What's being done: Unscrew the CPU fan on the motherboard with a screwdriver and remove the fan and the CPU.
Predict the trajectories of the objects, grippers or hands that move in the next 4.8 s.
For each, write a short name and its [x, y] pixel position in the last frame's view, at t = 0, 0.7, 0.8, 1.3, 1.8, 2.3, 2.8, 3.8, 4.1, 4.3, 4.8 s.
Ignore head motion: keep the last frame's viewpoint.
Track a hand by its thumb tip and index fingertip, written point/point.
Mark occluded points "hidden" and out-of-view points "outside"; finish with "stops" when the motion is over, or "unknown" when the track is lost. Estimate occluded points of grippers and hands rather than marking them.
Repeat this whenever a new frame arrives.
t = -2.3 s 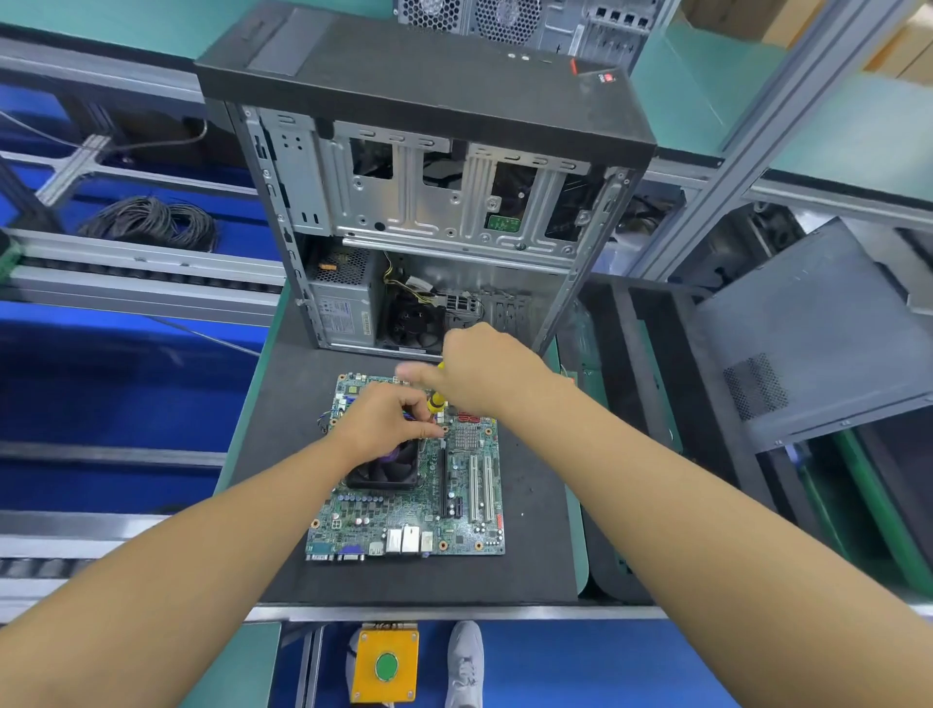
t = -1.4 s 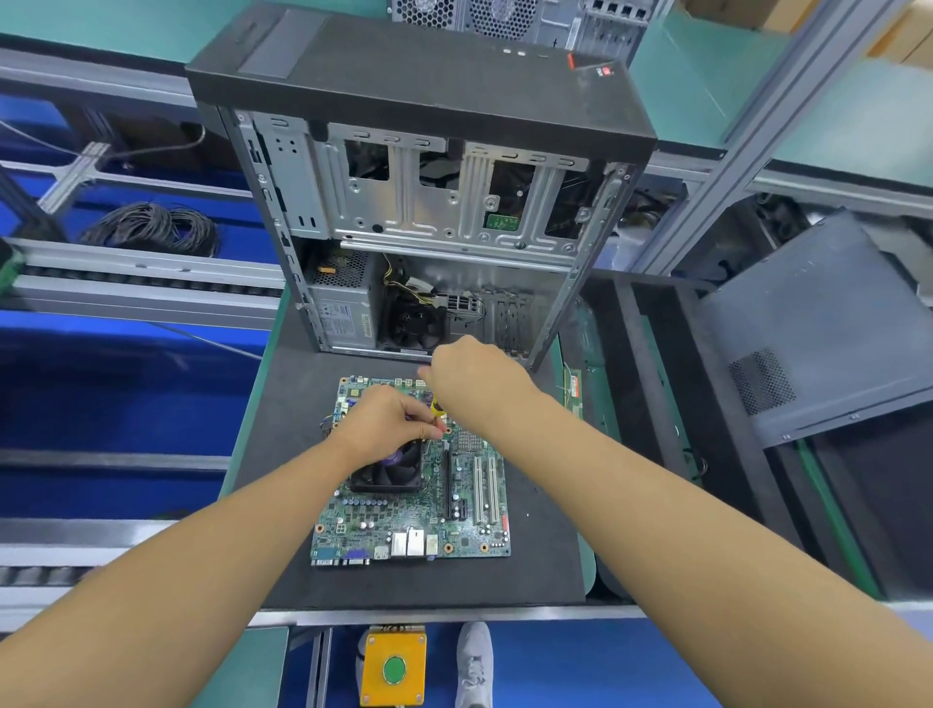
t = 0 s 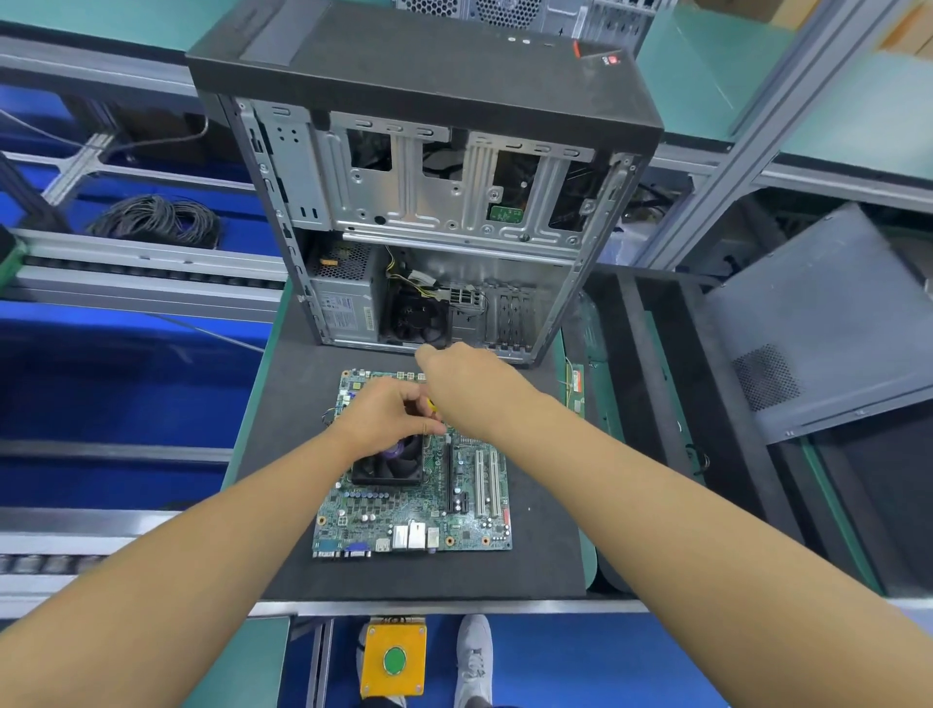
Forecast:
yellow and black screwdriver: [432, 404] [437, 406] [436, 403] [430, 408] [454, 418] [447, 434] [436, 446] [435, 444] [440, 443] [433, 449] hidden
left hand: [439, 433]/[432, 425] [439, 429]/[435, 421] [439, 432]/[430, 424] [440, 431]/[428, 425] [451, 458]/[442, 447] [440, 462]/[431, 458] [436, 461]/[451, 458] [435, 462]/[438, 459] [439, 464]/[443, 457] [439, 471]/[451, 458] [443, 453]/[456, 457]
right hand: [443, 381]/[436, 367] [436, 375]/[440, 365] [440, 389]/[430, 379] [443, 399]/[432, 383] [444, 384]/[462, 384] [435, 406]/[456, 406] [443, 442]/[433, 423] [448, 447]/[432, 429] [429, 417]/[449, 415] [440, 442]/[435, 429] [403, 417]/[453, 410]

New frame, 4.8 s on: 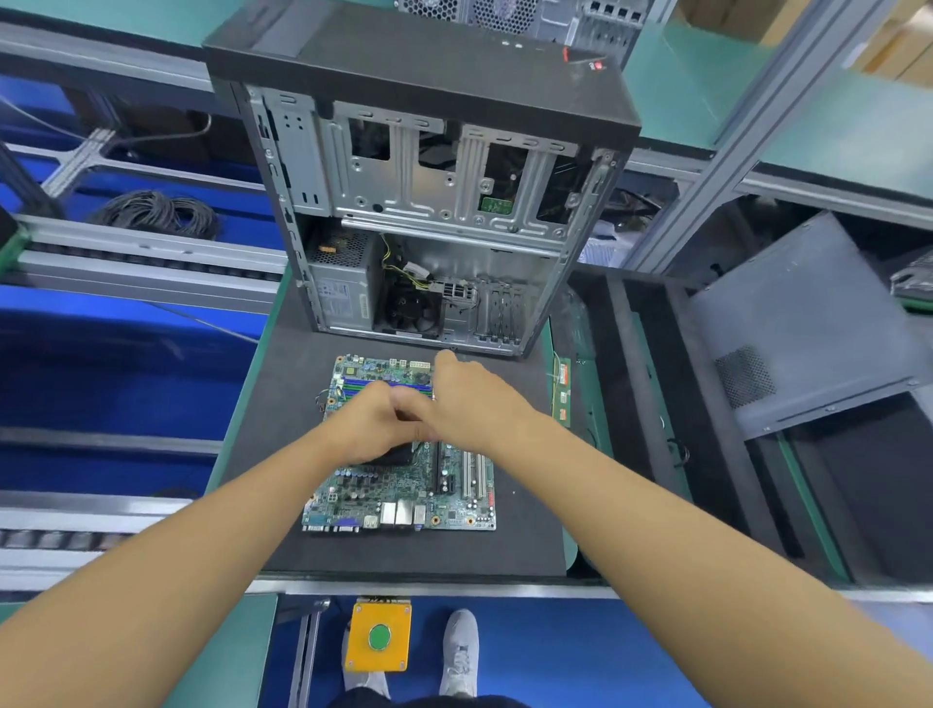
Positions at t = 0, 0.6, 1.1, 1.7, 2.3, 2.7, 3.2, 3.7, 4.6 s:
yellow and black screwdriver: hidden hidden [432, 405] [427, 413] [421, 415] [409, 399] [394, 377] [376, 353] [347, 374]
left hand: [432, 432]/[443, 433] [443, 445]/[448, 439] [432, 426]/[443, 419] [424, 427]/[446, 416] [434, 430]/[440, 419] [432, 432]/[430, 425] [419, 441]/[423, 442] [315, 402]/[336, 381] [337, 411]/[340, 406]
right hand: [394, 392]/[442, 388] [422, 361]/[437, 412] [410, 366]/[462, 392] [422, 411]/[438, 395] [440, 414]/[414, 396] [424, 400]/[424, 390] [419, 413]/[419, 398] [365, 336]/[385, 335] [328, 355]/[348, 347]

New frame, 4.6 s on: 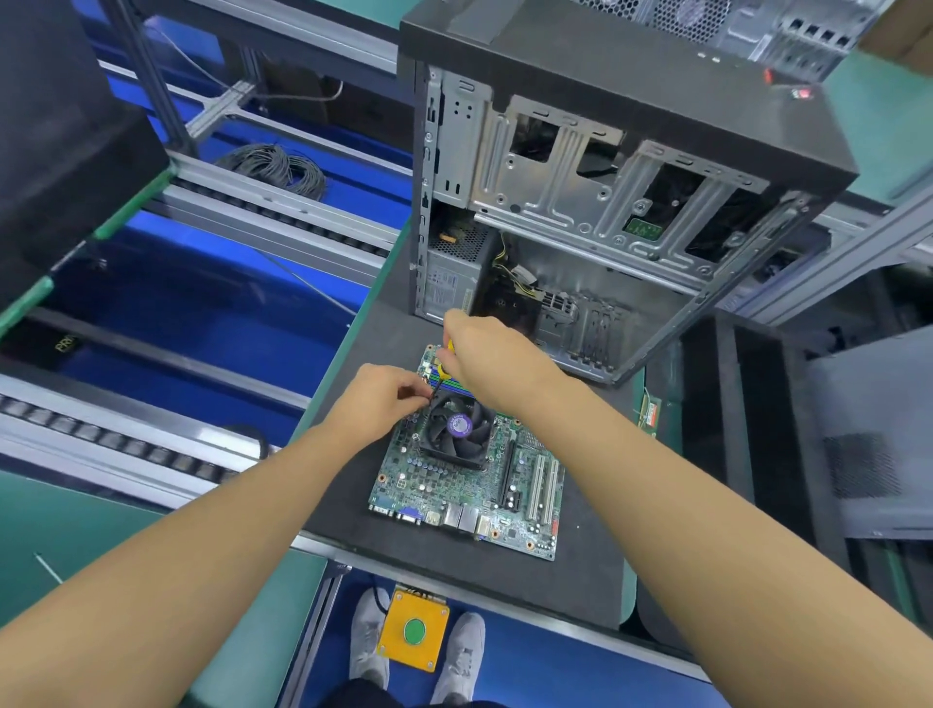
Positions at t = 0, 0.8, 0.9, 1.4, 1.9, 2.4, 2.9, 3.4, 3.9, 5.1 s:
yellow and black screwdriver: [445, 368] [443, 350] [449, 339] [441, 372] [433, 353] [437, 350] [432, 348] [427, 347] [421, 345] [419, 359]
left hand: [422, 401]/[425, 396] [449, 374]/[445, 378] [449, 377]/[450, 377] [440, 378]/[458, 371] [445, 377]/[434, 382] [438, 377]/[452, 370] [439, 385]/[451, 376] [432, 380]/[433, 388] [428, 374]/[438, 375] [435, 369]/[442, 358]
right hand: [438, 348]/[457, 345] [434, 360]/[442, 347] [417, 337]/[454, 329] [458, 363]/[439, 353] [437, 347]/[436, 340] [420, 354]/[444, 340] [439, 359]/[420, 351] [401, 341]/[430, 337] [417, 351]/[418, 340] [398, 316]/[427, 327]

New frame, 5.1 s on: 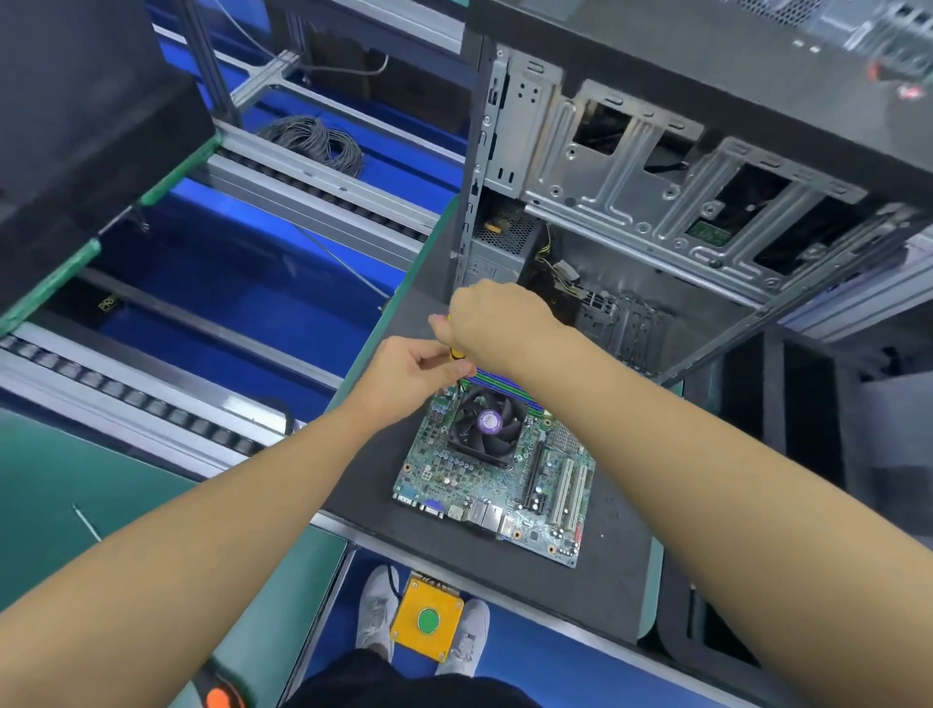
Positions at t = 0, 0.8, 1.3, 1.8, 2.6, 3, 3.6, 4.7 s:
left hand: [472, 365]/[480, 354] [470, 367]/[479, 359] [468, 362]/[470, 379] [470, 366]/[491, 358] [471, 375]/[485, 371] [474, 370]/[482, 365] [466, 369]/[478, 362] [462, 388]/[460, 372]
right hand: [439, 308]/[467, 320] [449, 325]/[464, 327] [457, 341]/[471, 327] [484, 342]/[487, 334] [484, 356]/[464, 352] [469, 336]/[472, 338] [463, 336]/[457, 327] [484, 345]/[473, 361]

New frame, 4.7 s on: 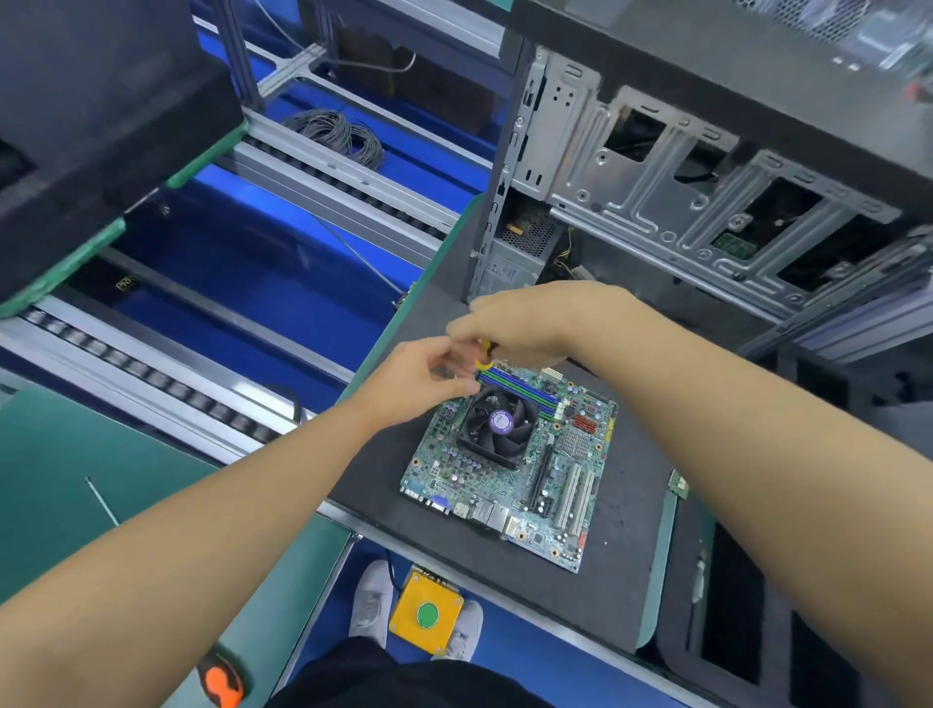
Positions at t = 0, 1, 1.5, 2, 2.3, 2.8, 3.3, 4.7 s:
yellow and black screwdriver: [484, 356] [485, 393] [481, 390] [461, 387] [469, 403] [455, 393] [466, 390] [462, 396]
left hand: [477, 385]/[475, 369] [462, 394]/[467, 398] [455, 432]/[457, 424] [449, 431]/[459, 426] [446, 426]/[466, 411] [479, 416]/[479, 413] [463, 399]/[484, 395] [437, 433]/[458, 398]
right hand: [503, 343]/[492, 359] [481, 387]/[484, 377] [481, 379]/[487, 370] [442, 387]/[465, 379] [476, 397]/[469, 401] [429, 350]/[480, 353] [484, 382]/[480, 362] [470, 396]/[460, 394]

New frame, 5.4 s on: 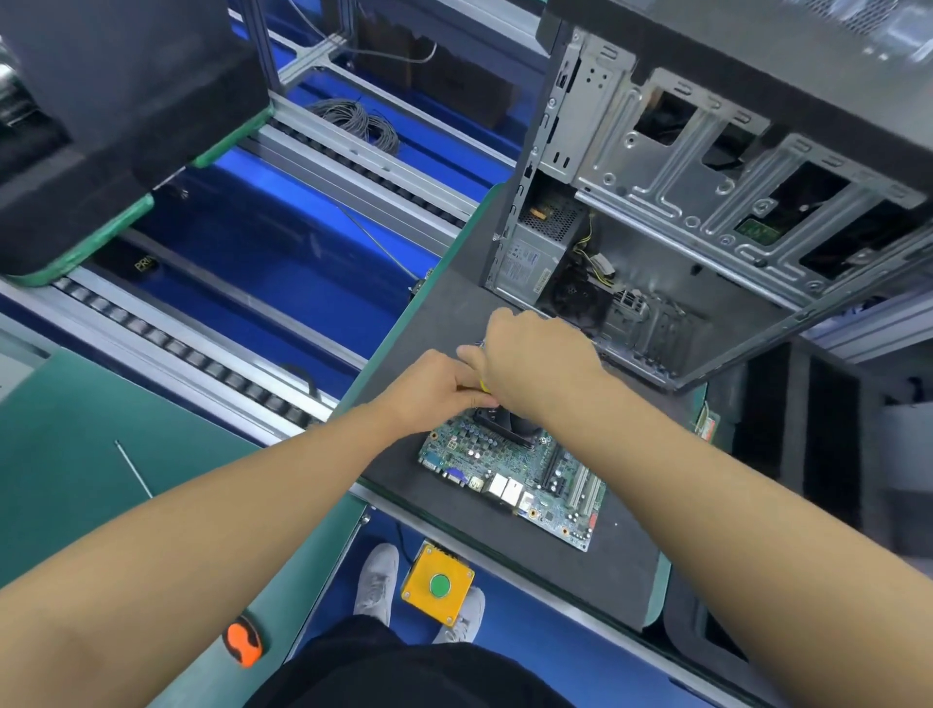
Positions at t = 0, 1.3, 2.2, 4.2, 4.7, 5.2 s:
yellow and black screwdriver: [485, 384] [474, 382] [475, 386] [479, 354] [469, 366] hidden
left hand: [482, 395]/[492, 401] [469, 402]/[473, 399] [468, 403]/[469, 406] unknown
right hand: [464, 343]/[505, 340] [480, 334]/[503, 360] [448, 332]/[492, 329] [444, 316]/[471, 368] [443, 348]/[445, 348] [464, 306]/[474, 366]

